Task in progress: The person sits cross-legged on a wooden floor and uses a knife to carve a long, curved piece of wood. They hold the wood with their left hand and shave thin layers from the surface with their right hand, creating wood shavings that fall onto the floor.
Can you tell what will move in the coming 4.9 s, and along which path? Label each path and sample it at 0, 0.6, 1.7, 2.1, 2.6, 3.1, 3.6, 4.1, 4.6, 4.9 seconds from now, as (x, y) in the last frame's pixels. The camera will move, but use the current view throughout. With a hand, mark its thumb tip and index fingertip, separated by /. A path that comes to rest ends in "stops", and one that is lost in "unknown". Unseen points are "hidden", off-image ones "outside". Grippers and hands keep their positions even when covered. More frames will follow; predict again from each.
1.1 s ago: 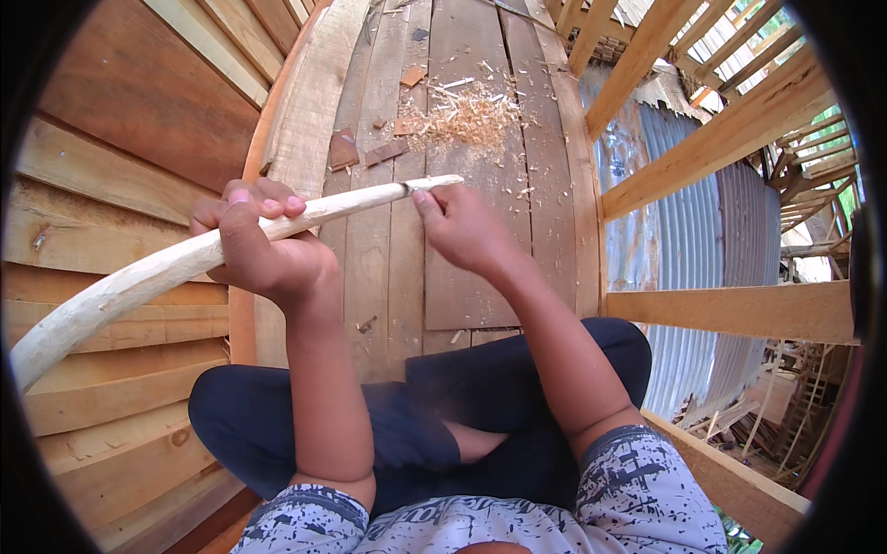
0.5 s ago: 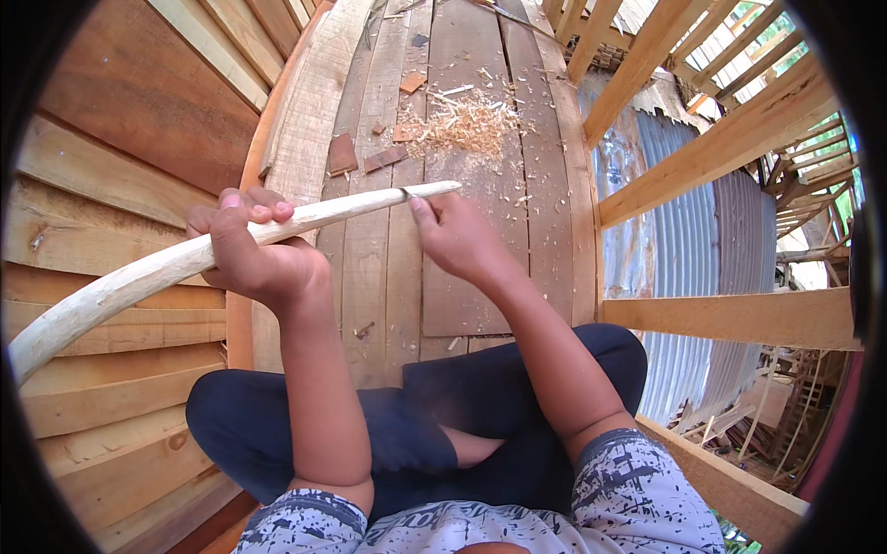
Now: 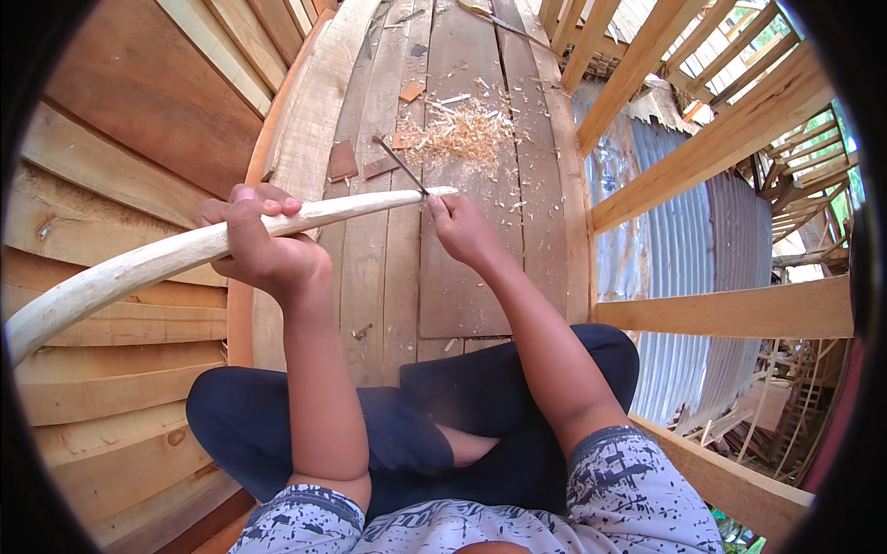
long curved wooden stick: (208, 242) (199, 239) (194, 228) (190, 239) (201, 226) (187, 245) (200, 244) (203, 247) (224, 247) (220, 241)
carving knife: (413, 180) (427, 195) (437, 183) (415, 193) (442, 180) (451, 207) (384, 194) (376, 195) (425, 193) (383, 184)
left hand: (246, 191)/(246, 226) (260, 184)/(258, 217) (269, 174)/(259, 203) (260, 184)/(249, 215) (268, 174)/(260, 206) (234, 187)/(232, 224) (263, 204)/(248, 211) (277, 212)/(257, 215) (295, 214)/(271, 217) (262, 213)/(246, 220)
right hand: (428, 199)/(436, 221) (431, 202)/(436, 223) (446, 200)/(454, 218) (422, 200)/(431, 213) (450, 197)/(452, 212) (458, 219)/(472, 225) (401, 210)/(423, 232) (398, 210)/(411, 229) (431, 206)/(437, 229) (403, 208)/(408, 226)

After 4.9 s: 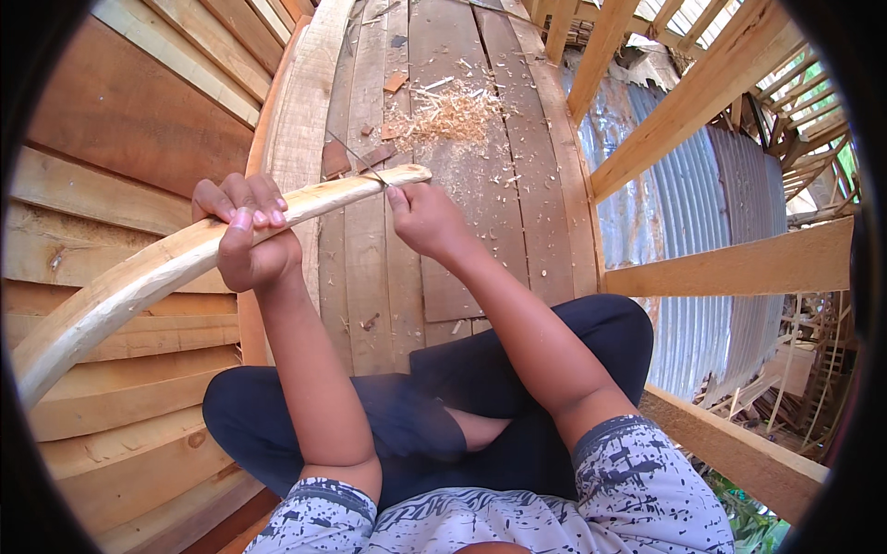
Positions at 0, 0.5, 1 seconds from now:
carving knife: (371, 172) (356, 191) (398, 179)
right hand: (393, 193)/(402, 210) (372, 199)/(386, 220) (408, 184)/(418, 207)

